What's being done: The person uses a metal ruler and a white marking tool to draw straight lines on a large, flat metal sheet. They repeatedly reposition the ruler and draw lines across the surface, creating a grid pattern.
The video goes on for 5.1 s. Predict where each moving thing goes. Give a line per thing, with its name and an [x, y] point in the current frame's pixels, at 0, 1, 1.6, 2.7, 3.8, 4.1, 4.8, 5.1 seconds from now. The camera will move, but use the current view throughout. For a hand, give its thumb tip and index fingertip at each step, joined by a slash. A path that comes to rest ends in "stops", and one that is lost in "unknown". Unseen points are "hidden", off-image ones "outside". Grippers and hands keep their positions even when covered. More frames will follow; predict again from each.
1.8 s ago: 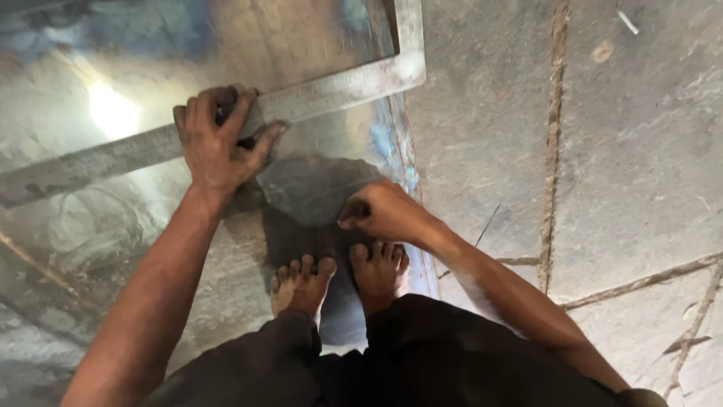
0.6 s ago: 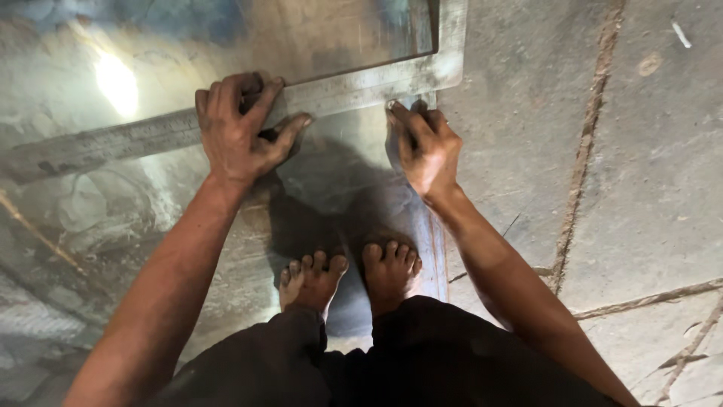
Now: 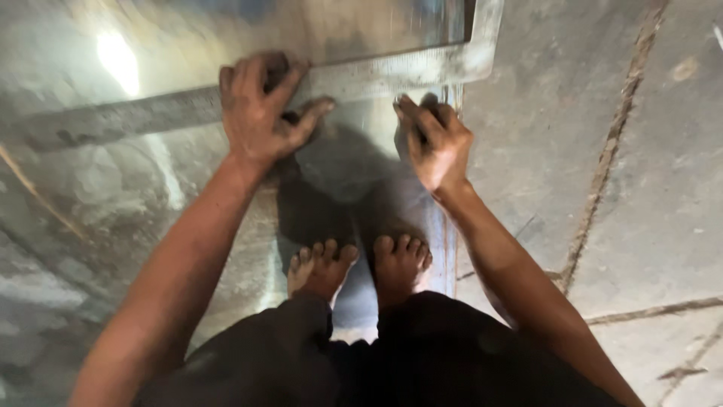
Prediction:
L-shaped metal ruler: [319, 85] [245, 175] [241, 146] [241, 157] [268, 145] [282, 143] [298, 140] [264, 140]
small white marking chalk: [398, 102] [341, 146] [340, 126] [352, 131] [352, 115] hidden hidden hidden
left hand: [327, 105]/[301, 69] [237, 199]/[219, 158] [259, 1]/outside [166, 184]/[127, 154] [359, 68]/outside [369, 73]/outside [362, 56]/outside [245, 163]/[211, 119]
right hand: [404, 119]/[404, 106] [353, 171]/[343, 129] [340, 146]/[343, 105] [349, 157]/[355, 121] [355, 141]/[360, 104] [416, 68]/[418, 32] [401, 44]/[401, 33] [349, 151]/[348, 104]

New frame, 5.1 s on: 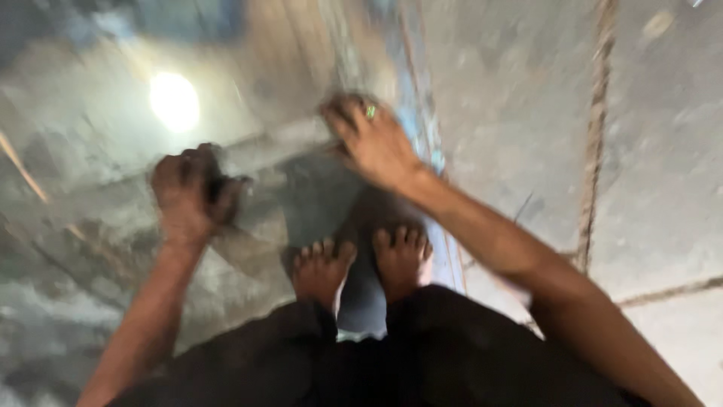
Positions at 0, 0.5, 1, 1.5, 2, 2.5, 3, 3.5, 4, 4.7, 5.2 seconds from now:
L-shaped metal ruler: [254, 153] [247, 163] [261, 163] [276, 147] [310, 147] [317, 136] [249, 158] [268, 162] [257, 161] [302, 144] [328, 143]
small white marking chalk: hidden [347, 129] [344, 131] hidden hidden hidden [347, 121] [349, 130] [347, 125] [370, 110] hidden
left hand: [240, 177]/[206, 140] [222, 191]/[185, 166] [219, 196]/[184, 170] [283, 126]/[256, 76] [359, 84]/outside [357, 70]/outside [225, 184]/[188, 155] [227, 190]/[190, 165] [226, 188]/[190, 163] [360, 89]/outside [356, 93]/outside
right hand: [335, 153]/[326, 109] [351, 154]/[351, 114] [347, 155]/[350, 117] [352, 146]/[351, 108] [383, 47]/outside [387, 53]/[376, 18] [351, 148]/[354, 108] [351, 154]/[356, 115] [351, 151]/[355, 110] [386, 120]/[379, 87] outside

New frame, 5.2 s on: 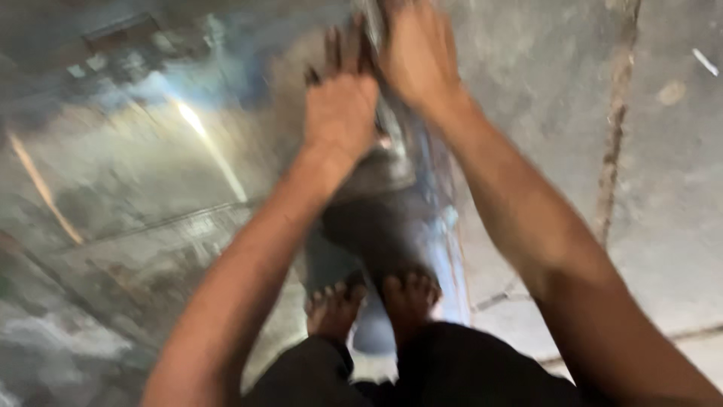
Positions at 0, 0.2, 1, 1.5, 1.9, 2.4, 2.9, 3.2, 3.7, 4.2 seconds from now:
L-shaped metal ruler: [345, 187] [334, 186] [256, 146] [264, 146] [249, 151] [279, 142] [285, 136] [277, 146] [279, 146] [307, 254]
small white marking chalk: hidden hidden hidden [334, 112] [347, 111] [284, 292] [242, 196] [239, 177] [304, 209] [361, 237]
left hand: [374, 137]/[362, 38] [374, 133]/[363, 14] [144, 202]/[87, 182] [132, 203]/[105, 179] [146, 199]/[123, 171] [156, 193]/[122, 173] [168, 170]/[147, 161] [177, 189]/[142, 174] [169, 189]/[146, 161] [206, 292]/[182, 272]
right hand: [374, 40]/[383, 24] [407, 108]/[399, 66] [331, 143]/[345, 105] [331, 146]/[344, 108] [345, 143]/[355, 104] [296, 307]/[291, 289] [254, 211]/[255, 198] [248, 188]/[243, 180] [282, 209]/[276, 195] [349, 268]/[369, 239]

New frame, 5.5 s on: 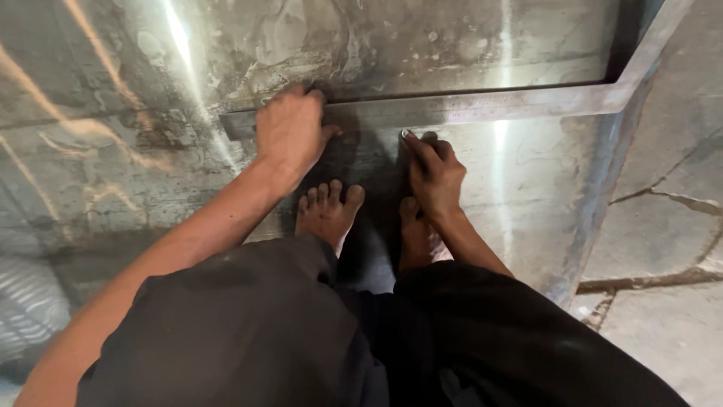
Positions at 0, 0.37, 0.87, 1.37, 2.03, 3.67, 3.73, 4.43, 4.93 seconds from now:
L-shaped metal ruler: [463, 109] [466, 110] [485, 122] [436, 38] [364, 37] [375, 37] [375, 26] [382, 26] [384, 76]
small white marking chalk: [404, 133] [410, 132] [449, 132] hidden hidden hidden hidden hidden hidden
left hand: [335, 134]/[315, 113] [341, 136]/[321, 114] [357, 173]/[351, 144] [356, 16]/outside outside outside outside outside [312, 209]/[320, 204]
right hand: [411, 147]/[409, 131] [413, 139]/[416, 127] [446, 141]/[468, 136] [435, 115]/[472, 72] [376, 257]/[408, 254] [383, 254]/[411, 248] [387, 252]/[415, 246] [415, 23]/outside [449, 293]/[446, 279]

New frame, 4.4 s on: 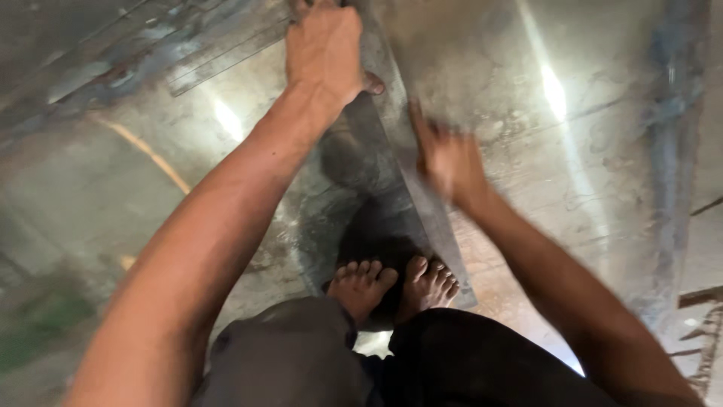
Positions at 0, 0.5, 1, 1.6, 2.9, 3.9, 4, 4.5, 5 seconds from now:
L-shaped metal ruler: [393, 119] [405, 144] [348, 145] [258, 146] [274, 112] [268, 116] [273, 112] [305, 232] [311, 233]
small white marking chalk: hidden hidden hidden [319, 80] [276, 165] hidden hidden hidden hidden
left hand: [365, 94]/[335, 47] [370, 283]/[377, 277] unknown
right hand: [423, 116]/[404, 68] [528, 337]/[520, 321] [492, 217]/[486, 209] [320, 133]/[321, 62] [283, 173]/[275, 157] [288, 284]/[294, 274] [307, 301]/[313, 288] [364, 312]/[370, 294] [369, 226]/[389, 192]

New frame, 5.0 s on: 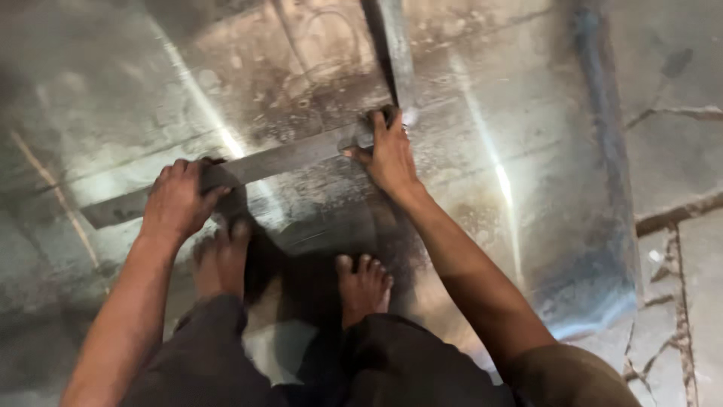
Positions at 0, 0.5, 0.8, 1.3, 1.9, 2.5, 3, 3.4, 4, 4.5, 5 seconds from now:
L-shaped metal ruler: [288, 156] [294, 162] [293, 164] [310, 156] [309, 158] [193, 105] [222, 131] [240, 111] [247, 110] [242, 100] [240, 105]
small white marking chalk: hidden hidden hidden [285, 185] hidden hidden [404, 224] hidden hidden hidden hidden
left hand: [222, 193]/[203, 167] [224, 203]/[209, 174] [237, 197]/[218, 172] [248, 192]/[232, 178] [247, 180]/[240, 175] [246, 196]/[216, 194] [168, 62]/[145, 40] [161, 2]/outside [170, 1]/outside [169, 7]/outside [164, 8]/outside
right hand: [346, 153]/[368, 114] [350, 156]/[371, 116] [354, 153]/[378, 111] [295, 198]/[290, 184] [315, 228]/[311, 221] [309, 177]/[307, 166] [399, 226]/[414, 209] [414, 230]/[424, 217] [308, 290]/[329, 276] [314, 298]/[338, 283] [310, 300]/[335, 285]

